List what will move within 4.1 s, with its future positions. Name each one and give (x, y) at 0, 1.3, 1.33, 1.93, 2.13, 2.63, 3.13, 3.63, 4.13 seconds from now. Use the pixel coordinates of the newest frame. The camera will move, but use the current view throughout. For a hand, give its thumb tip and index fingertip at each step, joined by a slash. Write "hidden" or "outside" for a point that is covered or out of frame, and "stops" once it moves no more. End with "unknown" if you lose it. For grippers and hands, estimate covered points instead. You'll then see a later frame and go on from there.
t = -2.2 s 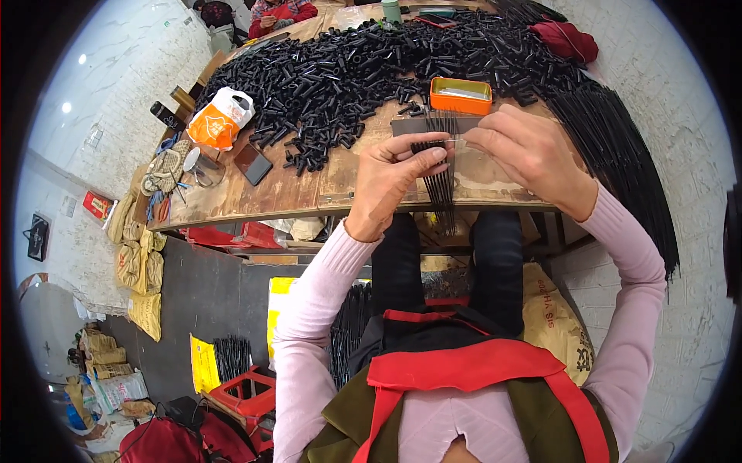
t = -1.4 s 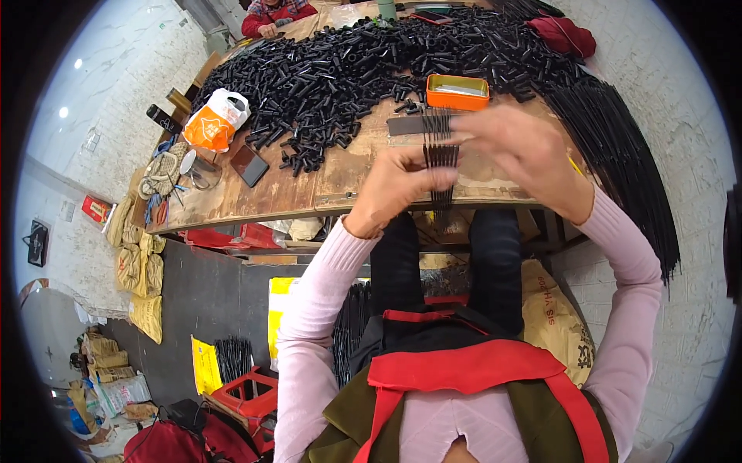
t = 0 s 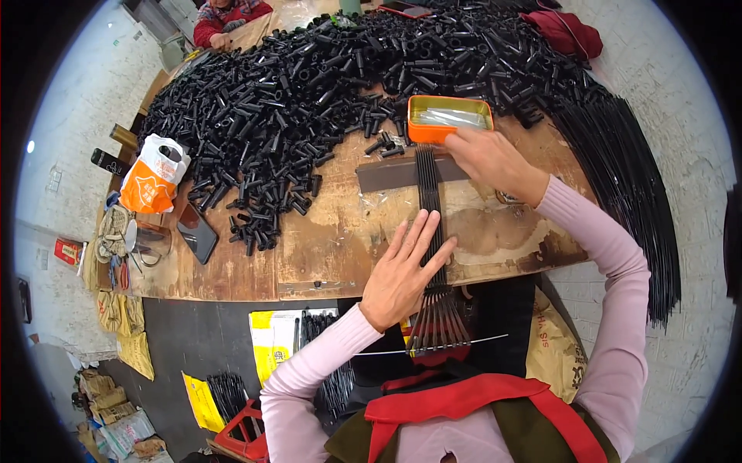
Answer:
bundle of black umbrella ribs: (432, 245) (436, 258) (436, 258) (434, 251) (434, 250) (435, 285) (433, 300) stops
thin metal wire: (431, 347) (425, 348) (425, 348) (444, 338) (446, 330) (431, 398) (407, 437) stops
left hand: (422, 271)/(453, 241) (424, 283)/(451, 253) (424, 282)/(451, 253) (420, 285)/(452, 249) (421, 285)/(452, 249) (421, 291)/(456, 260) (417, 295)/(454, 263) stops
right hand: (458, 157)/(457, 153) (464, 176)/(446, 164) (463, 175)/(445, 164) (461, 163)/(460, 155) (451, 160)/(449, 155) (458, 122)/(457, 119) (462, 174)/(446, 165) (456, 174)/(441, 168) (451, 170)/(443, 165)

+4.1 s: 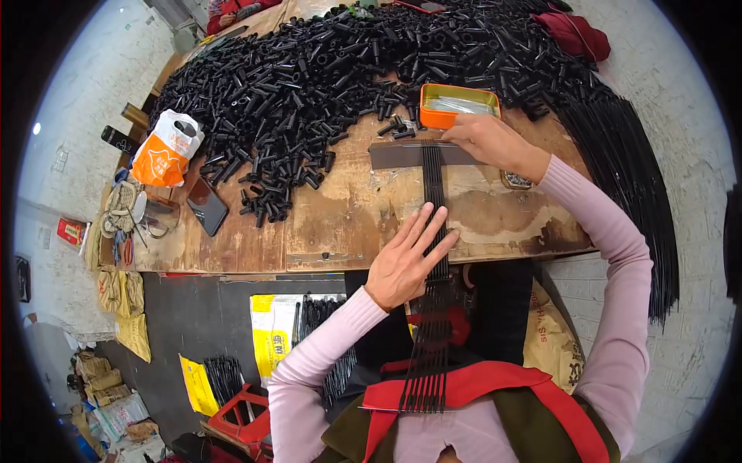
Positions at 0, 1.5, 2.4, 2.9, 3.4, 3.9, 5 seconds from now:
bundle of black umbrella ribs: (437, 266) (437, 268) (472, 212) (510, 291) (538, 286) (451, 275) (445, 270)
thin metal wire: (408, 411) (413, 411) hidden hidden (500, 376) hidden hidden
left hand: (420, 265)/(458, 230) (420, 266)/(458, 230) (441, 175)/(455, 162) (485, 317)/(481, 332) (502, 329)/(495, 321) (441, 338)/(444, 323) (361, 70)/(359, 64)
right hand: (458, 141)/(450, 137) (448, 139)/(446, 134) (456, 274)/(438, 271) unknown

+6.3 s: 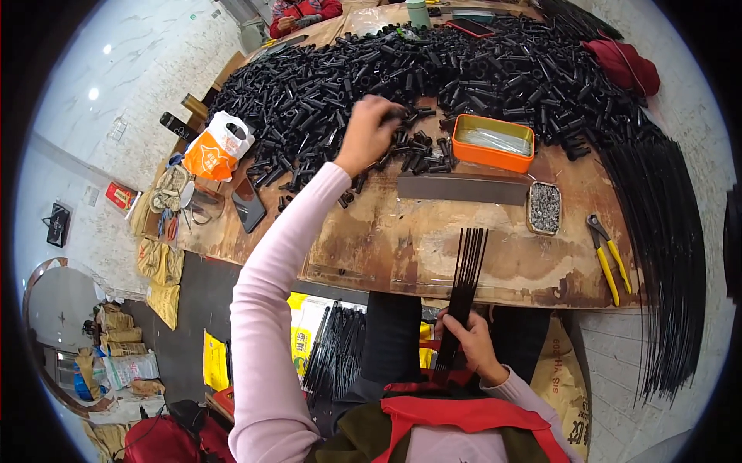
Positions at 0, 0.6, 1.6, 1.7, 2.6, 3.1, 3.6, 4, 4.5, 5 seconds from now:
bundle of black umbrella ribs: (459, 303) (457, 301) (446, 315) (454, 324) (428, 443) (426, 445) stops
black plastic umbrella runner: (398, 115) (427, 126) (444, 235) (462, 260) (349, 331) (353, 340) (364, 345) (370, 344) (364, 348) (362, 358)
left hand: (393, 124)/(396, 110) (433, 137)/(424, 125) (471, 260)/(485, 234) (482, 291)/(494, 268) (362, 319)/(378, 304) (380, 337)/(387, 335) (386, 340)/(390, 340) (391, 343)/(391, 340) (385, 344)/(390, 342) (389, 361)/(393, 337)
right hand: (445, 319)/(438, 317) (442, 319)/(435, 319) (464, 305)/(433, 306) (456, 313)/(435, 314) (409, 386)/(409, 379) (410, 389)/(410, 381) (411, 388)/(410, 382) (410, 388)/(409, 382) (406, 387)/(409, 379) (406, 384)/(406, 371)

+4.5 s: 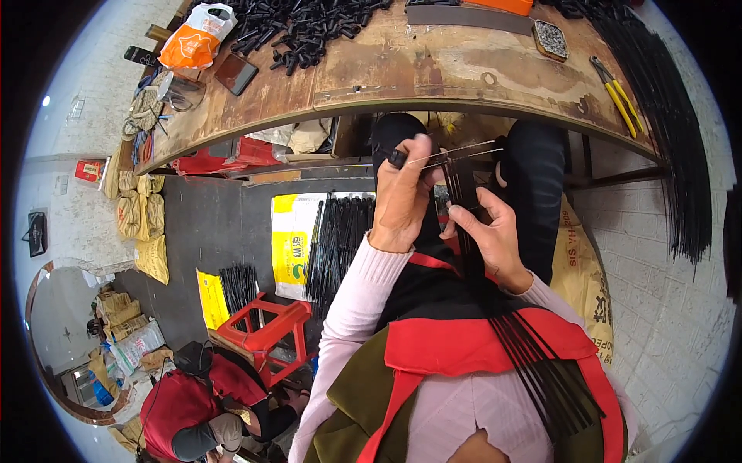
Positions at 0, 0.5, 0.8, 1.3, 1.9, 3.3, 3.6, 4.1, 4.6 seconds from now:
thin metal wire: (459, 148) (453, 154) (448, 152) stops
thin metal wire: (464, 156) (460, 160) (454, 157) (455, 159) (450, 166) (456, 159) stops
black plastic umbrella runner: (398, 159) (395, 177) (393, 173) (399, 178) (403, 180) (427, 127) stops
left hand: (424, 147)/(427, 148) (431, 169)/(427, 148) (429, 169)/(430, 148) (423, 167)/(431, 150) (420, 171)/(437, 164) (427, 129)/(430, 113) (430, 130)/(431, 118) (430, 134)/(427, 115) (433, 143)/(426, 121)
right hand: (452, 210)/(450, 204) (453, 201)/(448, 190) (454, 194)/(444, 188) (454, 197)/(443, 188) (457, 199)/(442, 185) (454, 196)/(437, 173) unknown

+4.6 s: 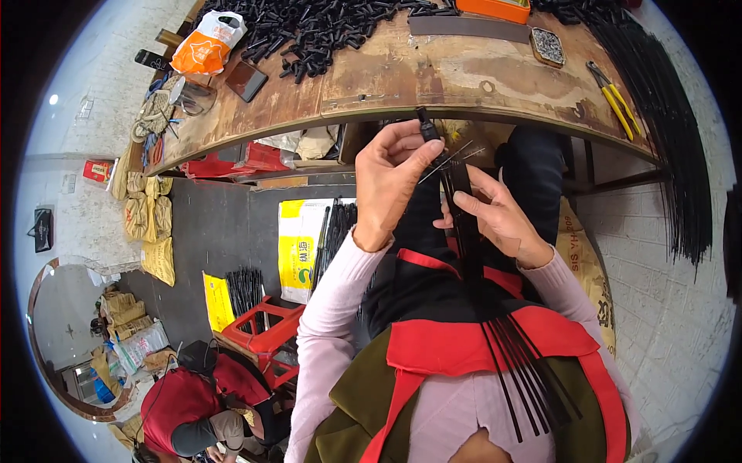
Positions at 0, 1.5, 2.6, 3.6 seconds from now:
bundle of black umbrella ribs: (475, 289) (473, 286) (420, 181) (417, 169)
thin metal wire: (446, 161) (450, 156) (431, 136) (427, 125)
thin metal wire: (457, 162) (453, 160) (435, 140) (433, 128)
black plastic umbrella runner: (430, 134) (426, 142) (401, 113) (391, 113)
left hand: (433, 149)/(427, 128) (427, 171)/(420, 135) (402, 144)/(408, 124) (399, 144)/(404, 125)
right hand: (456, 194)/(440, 176) (451, 196)/(432, 180) (431, 172)/(427, 164) (429, 168)/(427, 160)

